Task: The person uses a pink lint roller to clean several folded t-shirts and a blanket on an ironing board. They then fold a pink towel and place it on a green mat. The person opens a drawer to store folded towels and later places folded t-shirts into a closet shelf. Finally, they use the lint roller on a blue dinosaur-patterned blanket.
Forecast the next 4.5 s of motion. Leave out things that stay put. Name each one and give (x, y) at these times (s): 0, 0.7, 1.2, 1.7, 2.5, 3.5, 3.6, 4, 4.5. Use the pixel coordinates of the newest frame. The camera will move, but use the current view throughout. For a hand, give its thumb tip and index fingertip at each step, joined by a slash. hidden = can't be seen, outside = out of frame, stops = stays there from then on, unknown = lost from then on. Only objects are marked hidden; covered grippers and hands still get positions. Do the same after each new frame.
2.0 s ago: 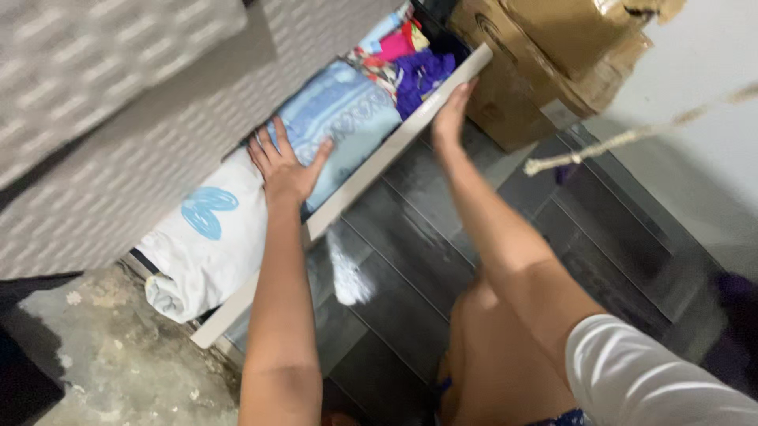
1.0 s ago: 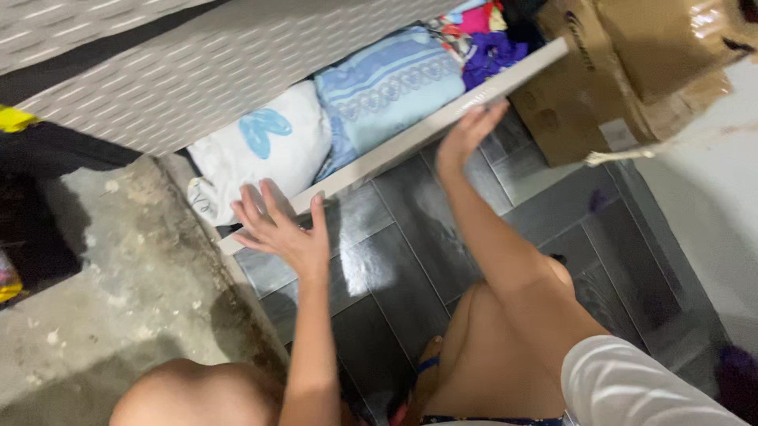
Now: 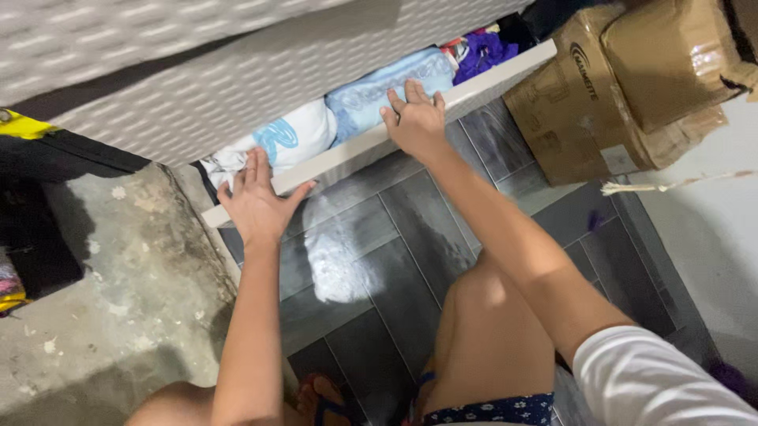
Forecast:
beige woven-pattern drawer: (379, 140) (365, 139) (363, 131) (353, 105) (375, 100) stops
left hand: (312, 185)/(255, 148) (281, 181)/(217, 208) (268, 173)/(216, 193) (242, 133)/(208, 149) (391, 256)/(297, 191) unknown
right hand: (383, 113)/(389, 90) (398, 136)/(443, 102) (380, 124)/(439, 96) (371, 103)/(418, 63) (384, 168)/(414, 95) unknown

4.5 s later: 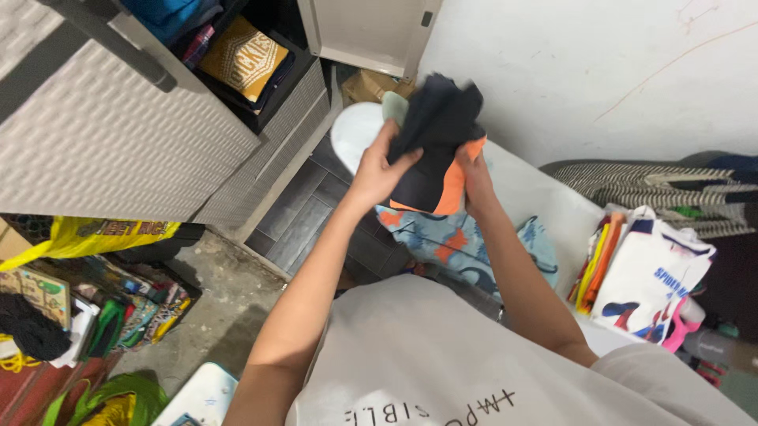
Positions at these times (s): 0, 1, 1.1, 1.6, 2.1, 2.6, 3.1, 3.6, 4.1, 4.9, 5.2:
folded black and orange shorts: (436, 148) (241, 144) (254, 159) (231, 332) (140, 339) (157, 177) outside outside outside hidden hidden
beige wardrobe door with dark handle: (101, 118) (35, 124) (46, 151) (43, 288) (169, 249) stops
blue dinosaur-patterned garment: (462, 246) (462, 246) (462, 246) (462, 246) (462, 246) (462, 246) (462, 246) (462, 246) (462, 246) (467, 222) (463, 224)
left hand: (418, 154)/(402, 138) (140, 85)/(127, 75) (155, 137)/(142, 122) (98, 386)/(89, 376) (140, 327)/(153, 327) (165, 175)/(173, 164) outside outside (250, 35)/outside (416, 233)/(413, 192) (429, 213)/(416, 188)
right hand: (461, 148)/(456, 132) (270, 142)/(268, 130) (278, 150)/(274, 137) (249, 293)/(239, 282) (152, 313)/(149, 299) (210, 139)/(214, 149) outside outside (290, 20)/(290, 26) (480, 259)/(486, 253) (532, 281)/(565, 283)

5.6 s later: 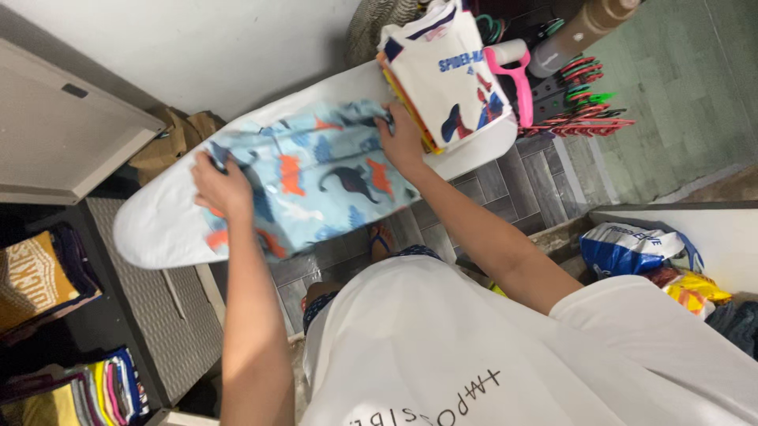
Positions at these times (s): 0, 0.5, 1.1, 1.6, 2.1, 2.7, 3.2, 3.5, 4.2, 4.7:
blue dinosaur-patterned garment: (310, 178) (297, 159) stops
pink lint roller: (514, 73) (512, 65) (516, 65) (323, 187) (346, 211) (335, 212) (245, 157) (343, 209) (351, 203) (259, 165)
left hand: (231, 160)/(211, 156) (355, 173)/(315, 151) (287, 189)/(243, 181) (269, 206)/(237, 191) (276, 213)/(238, 195) (286, 220)/(236, 194) (287, 224)/(237, 195) (289, 224)/(238, 195) (291, 222)/(238, 198) (285, 217)/(238, 200)
right hand: (377, 121)/(384, 104) (512, 95)/(537, 74) (495, 122)/(507, 111) (333, 203)/(348, 194) (350, 228)/(364, 215) (343, 231)/(358, 222) (257, 177)/(280, 170) (348, 225)/(369, 221) (361, 216)/(378, 208) (272, 184)/(287, 165)

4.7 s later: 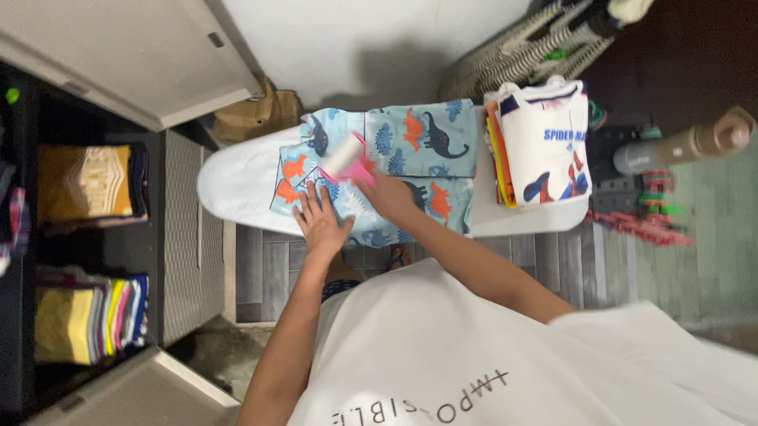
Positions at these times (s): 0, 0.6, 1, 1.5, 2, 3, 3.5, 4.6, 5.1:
pink lint roller: (348, 162) (416, 145) (411, 211) (420, 224) (413, 224) (376, 205) (358, 223) (406, 153) (394, 202)
left hand: (352, 216)/(318, 186) (369, 208)/(363, 156) (360, 199)/(357, 155) (309, 163)/(296, 148) (305, 182)/(298, 172) (339, 192)/(358, 157) (337, 166)/(343, 160) (348, 144)/(345, 144) (357, 167)/(353, 153)
right hand: (356, 184)/(372, 171) (412, 160)/(428, 168) (400, 229)/(411, 241) (392, 246)/(393, 242) (380, 238)/(386, 241) (361, 214)/(366, 227) (342, 232)/(342, 243) (393, 167)/(395, 185) (386, 222)/(395, 230)

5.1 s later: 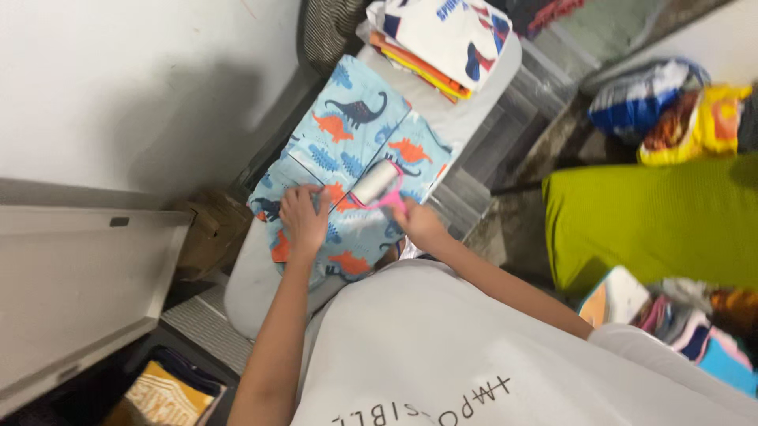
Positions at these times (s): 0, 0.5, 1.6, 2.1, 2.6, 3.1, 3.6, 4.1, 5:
pink lint roller: (380, 187) (378, 173) (366, 176) (390, 256) (357, 203) (342, 175) (387, 229) (424, 111) (363, 144)
left hand: (329, 194)/(314, 188) (341, 207)/(304, 191) (313, 203)/(305, 207) (294, 190)/(291, 197) (286, 188)/(288, 194) (301, 197)/(295, 204) (317, 208)/(301, 206) (327, 168)/(319, 158) (345, 189)/(308, 175)
right hand: (391, 207)/(401, 205) (393, 193)/(398, 181) (379, 198)/(388, 193) (394, 272)/(400, 275) (360, 228)/(372, 230) (347, 201)/(361, 205) (395, 254)/(396, 259) (430, 152)/(438, 133) (375, 159)/(382, 144)

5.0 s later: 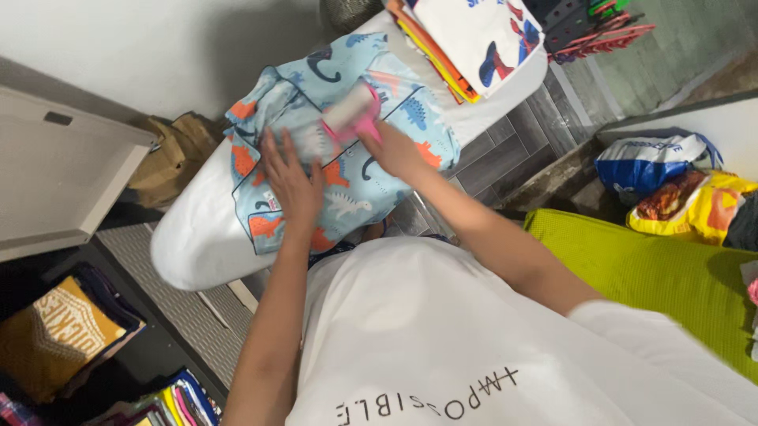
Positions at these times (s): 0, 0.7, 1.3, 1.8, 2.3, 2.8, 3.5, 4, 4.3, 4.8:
blue dinosaur-patterned garment: (341, 142) (341, 142) (341, 142) (341, 142) (341, 142) (335, 136) (316, 143) (312, 154) (328, 177) (332, 181)
pink lint roller: (355, 116) (329, 106) (326, 190) (303, 178) (251, 126) (364, 170) (359, 104) (381, 102) (425, 206) (428, 218)
left hand: (320, 158)/(283, 129) (302, 185)/(254, 129) (263, 181)/(204, 154) (242, 177)/(185, 169) (243, 180)/(191, 170) (283, 190)/(272, 162) (293, 179)/(282, 176) (302, 211)/(300, 207) (347, 257)/(338, 261) (358, 266)/(340, 264)
right hand: (362, 136)/(376, 123) (335, 131)/(347, 133) (330, 209)/(345, 207) (306, 200)/(323, 188) (259, 152)/(284, 143) (356, 201)/(364, 197) (381, 140)/(380, 114) (403, 137)/(409, 124) (446, 222)/(448, 213) (446, 238)/(451, 226)

